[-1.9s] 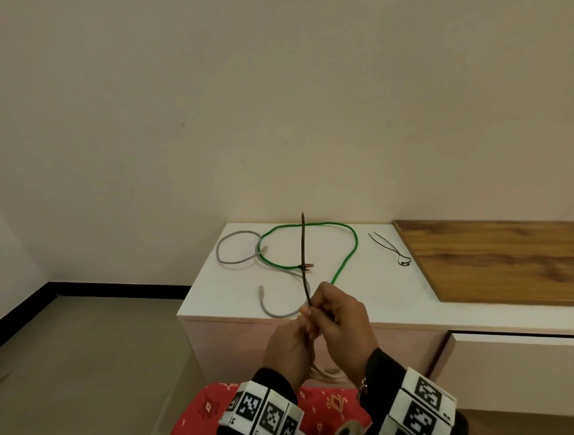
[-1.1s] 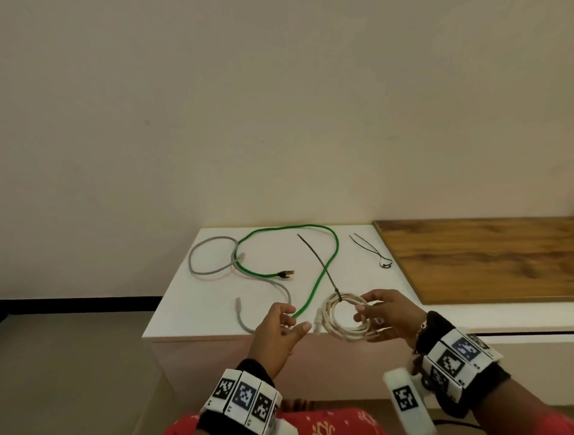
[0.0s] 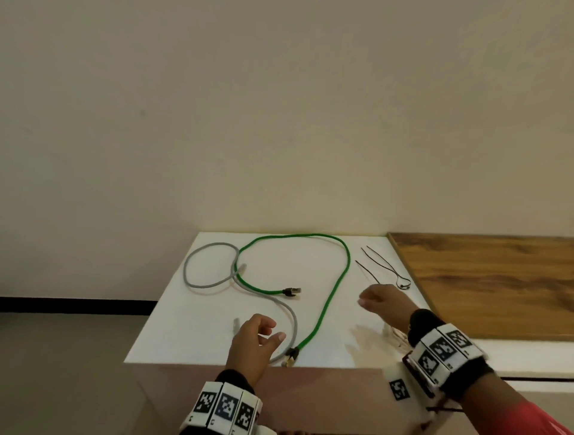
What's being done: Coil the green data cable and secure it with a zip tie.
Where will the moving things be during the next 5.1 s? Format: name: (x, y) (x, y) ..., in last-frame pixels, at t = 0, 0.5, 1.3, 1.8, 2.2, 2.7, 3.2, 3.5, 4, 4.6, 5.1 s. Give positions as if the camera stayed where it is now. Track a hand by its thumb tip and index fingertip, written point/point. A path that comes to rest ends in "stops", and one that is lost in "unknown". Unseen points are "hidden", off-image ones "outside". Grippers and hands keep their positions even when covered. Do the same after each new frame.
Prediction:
green data cable: (300, 260) (292, 251) (314, 261) (340, 314) (370, 275) (311, 372) (301, 370) (291, 391) (378, 413) (392, 285) (475, 250)
left hand: (281, 332)/(276, 325) (242, 327)/(237, 321) (275, 300)/(239, 259) (306, 282)/(307, 274) (334, 334)/(344, 351) (409, 406)/(390, 380) outside outside outside/(367, 399) (275, 292)/(280, 296) (334, 219)/(353, 180)
right hand: (358, 301)/(361, 300) (288, 295)/(286, 288) (364, 296)/(353, 291) (403, 424)/outside (490, 296)/(473, 291) (491, 404)/(443, 364) (434, 333)/(399, 340) (402, 354)/(378, 381) (391, 394)/outside (484, 330)/(532, 397) (507, 320)/(557, 399)

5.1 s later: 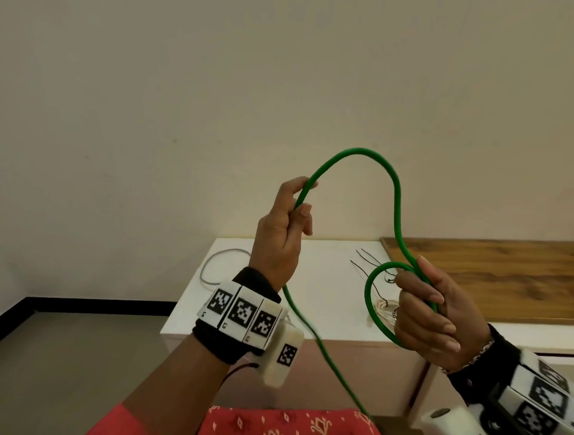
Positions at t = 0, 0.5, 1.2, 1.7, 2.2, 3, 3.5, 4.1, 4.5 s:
green data cable: (395, 224) (374, 275) (388, 333) (348, 343) (360, 337) (378, 336) (360, 360) (360, 339) (379, 318)
left hand: (301, 203)/(313, 181) (281, 323)/(296, 310) (322, 389)/(337, 373) (335, 330)/(315, 331) (323, 313)/(316, 331) (360, 409)/(357, 409) (360, 364)/(336, 348) (306, 313)/(311, 322) (339, 354)/(355, 330)
right hand: (396, 255)/(417, 293) (398, 255)/(414, 286) (380, 285)/(381, 314) (348, 336)/(347, 363) (357, 296)/(380, 329) (364, 304)/(370, 342) (339, 325)/(350, 366) (358, 311)/(375, 330) (382, 280)/(376, 296)

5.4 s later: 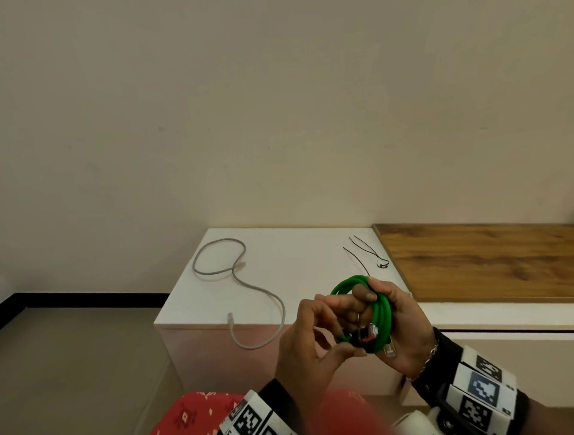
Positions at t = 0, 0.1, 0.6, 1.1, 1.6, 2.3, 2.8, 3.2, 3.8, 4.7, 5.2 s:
green data cable: (366, 312) (362, 312) (348, 320) (336, 319) (338, 322) (336, 315) (300, 290) (293, 286) (292, 288) (315, 296) (301, 295)
black zip tie: (369, 251) (369, 251) (369, 251) (369, 251) (369, 251) (369, 251) (369, 251) (369, 251) (384, 256) (326, 336) (319, 347)
left hand: (375, 355)/(342, 325) (365, 340)/(322, 307) (351, 334)/(344, 306) (342, 324)/(331, 299) (343, 328)/(327, 300) (310, 292)/(324, 303) (287, 272)/(295, 280) (281, 269)/(289, 277) (280, 273)/(290, 280) (307, 281)/(315, 285) (303, 290)/(307, 294)
right hand: (359, 273)/(352, 291) (358, 274)/(354, 293) (351, 286)/(337, 302) (327, 310)/(324, 299) (330, 315)/(332, 309) (329, 310)/(329, 305) (377, 269)/(376, 271) (383, 258)/(383, 256) (388, 256)/(382, 258) (321, 281)/(317, 280) (306, 305)/(307, 295)

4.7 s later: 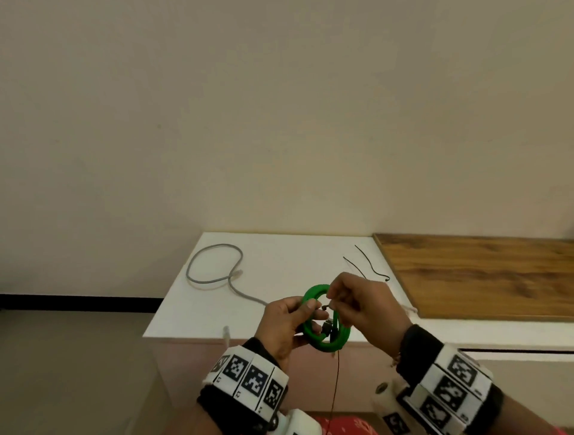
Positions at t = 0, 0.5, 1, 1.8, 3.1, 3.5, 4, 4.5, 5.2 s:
green data cable: (325, 318) (310, 317) (307, 322) (304, 335) (309, 348) (310, 350) (308, 354) (308, 353) (309, 361)
black zip tie: (337, 363) (328, 375) (322, 323) (348, 373) (336, 376) stops
left hand: (316, 301)/(324, 305) (312, 311)/(317, 316) (306, 312)/(312, 321) (304, 322)/(296, 318) (313, 329)/(312, 317) (314, 332)/(312, 317) (315, 331)/(315, 320) (321, 334)/(315, 317) (321, 335)/(319, 327)
right hand: (332, 302)/(329, 303) (315, 328)/(317, 318) (327, 322)/(326, 337) (309, 332)/(302, 340) (317, 343)/(326, 346) stops

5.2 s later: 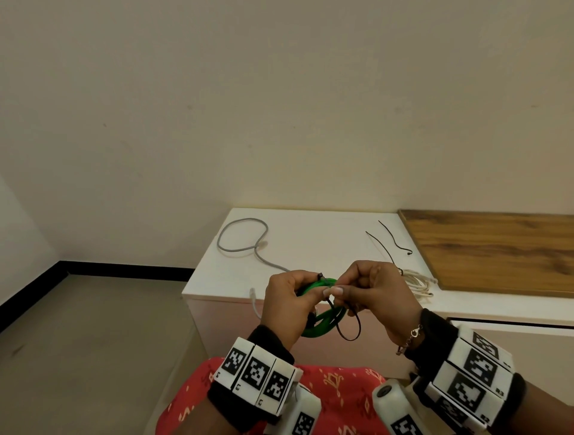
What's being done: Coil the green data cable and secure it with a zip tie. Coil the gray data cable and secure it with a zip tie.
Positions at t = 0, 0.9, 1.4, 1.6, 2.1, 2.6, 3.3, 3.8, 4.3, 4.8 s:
green data cable: (321, 307) (331, 318) (358, 342) (357, 335) hidden (348, 339) (315, 288) (352, 252) (346, 249) (281, 256)
black zip tie: (347, 323) (355, 327) (360, 278) (331, 281) (352, 256) (339, 251) (292, 240) (336, 233) (328, 245) (306, 249)
left hand: (333, 285)/(332, 279) (342, 308)/(350, 297) (347, 327)/(356, 323) (344, 318)/(352, 316) (348, 314)/(356, 312) (333, 298)/(339, 300) (313, 287)/(319, 287) (310, 273)/(305, 269) (264, 260)/(264, 257) (224, 243)/(224, 242)
right hand: (326, 289)/(334, 289) (327, 286)/(331, 288) (370, 228)/(376, 236) (334, 270)/(329, 267) (334, 272)/(344, 285) (324, 273)/(340, 287) (328, 299)/(333, 278) (372, 271)/(377, 262) (363, 263)/(375, 260) (288, 311)/(284, 308)

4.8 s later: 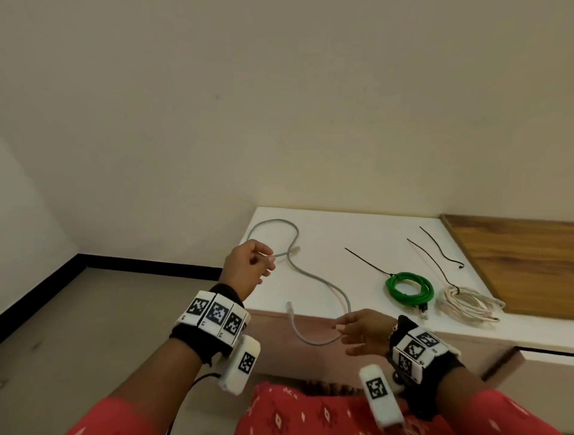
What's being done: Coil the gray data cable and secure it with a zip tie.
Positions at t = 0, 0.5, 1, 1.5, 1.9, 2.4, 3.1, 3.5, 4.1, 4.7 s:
gray data cable: (298, 269) (300, 255) (307, 224) (344, 276) (379, 343) (352, 301) (365, 321) (362, 316) (360, 329) (387, 293)
left hand: (270, 255)/(271, 255) (291, 264)/(297, 236) (284, 231)/(292, 249) (322, 291)/(341, 278) (348, 338)/(360, 332) (351, 304)/(340, 297) (355, 324)/(340, 296) (331, 301)/(329, 305) (338, 304)/(350, 308) (298, 305)/(311, 310)
right hand: (337, 332)/(333, 329) (325, 279)/(317, 266) (362, 316)/(336, 319) (434, 251)/(415, 237) (408, 273)/(396, 272) (344, 300)/(337, 338) (346, 300)/(328, 322) (363, 303)/(340, 343) (339, 299)/(332, 352) (429, 276)/(441, 300)

